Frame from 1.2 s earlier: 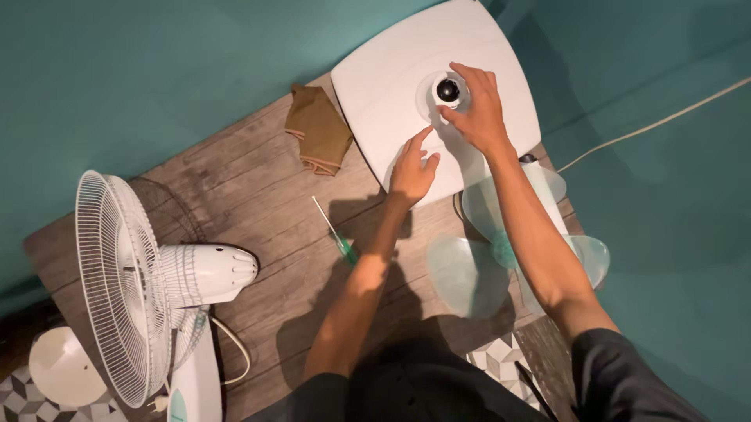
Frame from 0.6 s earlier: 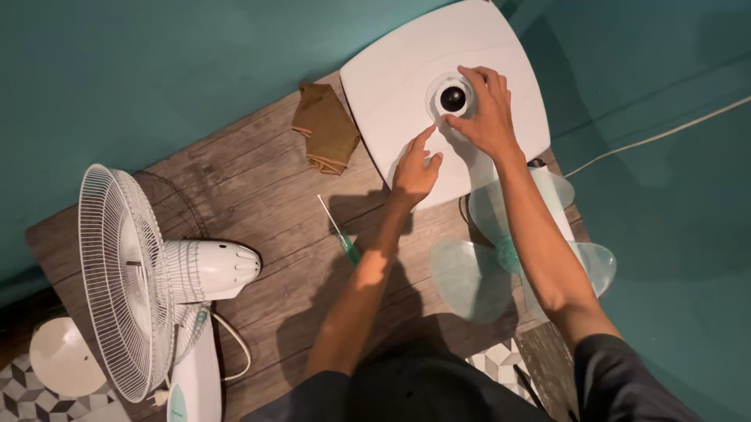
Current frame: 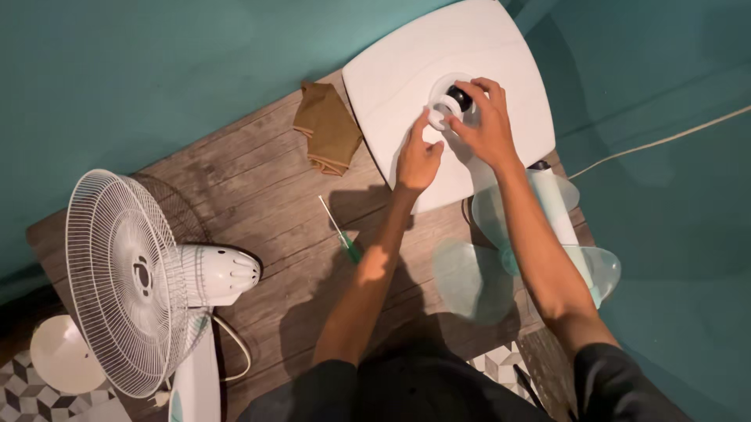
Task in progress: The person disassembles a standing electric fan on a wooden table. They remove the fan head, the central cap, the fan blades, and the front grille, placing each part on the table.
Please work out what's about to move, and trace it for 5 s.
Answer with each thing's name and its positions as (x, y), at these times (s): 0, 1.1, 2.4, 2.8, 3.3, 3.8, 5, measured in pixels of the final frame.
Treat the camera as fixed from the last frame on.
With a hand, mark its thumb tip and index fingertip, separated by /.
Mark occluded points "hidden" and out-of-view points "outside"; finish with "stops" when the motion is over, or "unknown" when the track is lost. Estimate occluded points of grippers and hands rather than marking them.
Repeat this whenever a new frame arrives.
black round cap: (460, 97) (485, 89) (466, 97) (465, 97) (437, 78) stops
white plastic collar ring: (444, 114) (457, 96) (459, 102) (460, 101) (433, 84) stops
white wire fan grille: (136, 279) (136, 279) (136, 279) (136, 279) (136, 279) (136, 279) (139, 298)
left hand: (441, 144)/(423, 108) (444, 94)/(433, 94) (446, 90)/(444, 87) (439, 84)/(444, 82) (407, 122)/(409, 104) (347, 224)/(346, 205) (151, 364)/(132, 376)
right hand: (450, 123)/(458, 86) (481, 103)/(496, 78) (468, 112)/(474, 81) (464, 114)/(472, 80) (501, 129)/(503, 116) (378, 255)/(374, 246) (195, 331)/(212, 285)

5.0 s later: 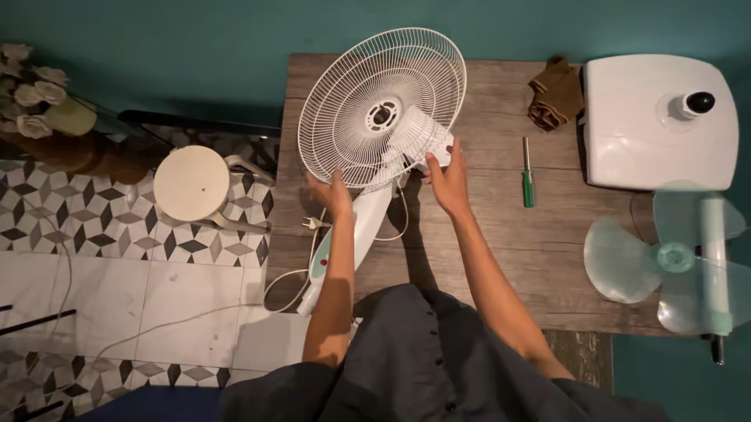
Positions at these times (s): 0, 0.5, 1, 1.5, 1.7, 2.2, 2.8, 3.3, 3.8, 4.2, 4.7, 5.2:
white wire fan grille: (383, 114) (389, 113) (388, 114) (383, 108) (375, 103) (430, 116) (617, 251) (696, 324) (699, 321) (689, 313) (687, 312) (680, 286)
left hand: (337, 169)/(308, 170) (350, 180)/(343, 168) (345, 180)/(335, 166) (339, 178)/(336, 173) (338, 180)/(339, 180) (377, 205)/(355, 179) (514, 285)/(513, 245) (589, 331)/(593, 296) (596, 337)/(594, 296) (587, 320)/(590, 295) (581, 304)/(581, 274) (515, 246)/(513, 215)
right hand: (430, 156)/(457, 136) (422, 158)/(457, 133) (418, 155)/(454, 129) (406, 146)/(445, 113) (398, 142)/(434, 103) (471, 205)/(514, 179) (588, 361)/(643, 367) (640, 416)/outside (660, 416)/outside (666, 404)/(690, 414) (683, 406)/outside (634, 314)/(691, 321)

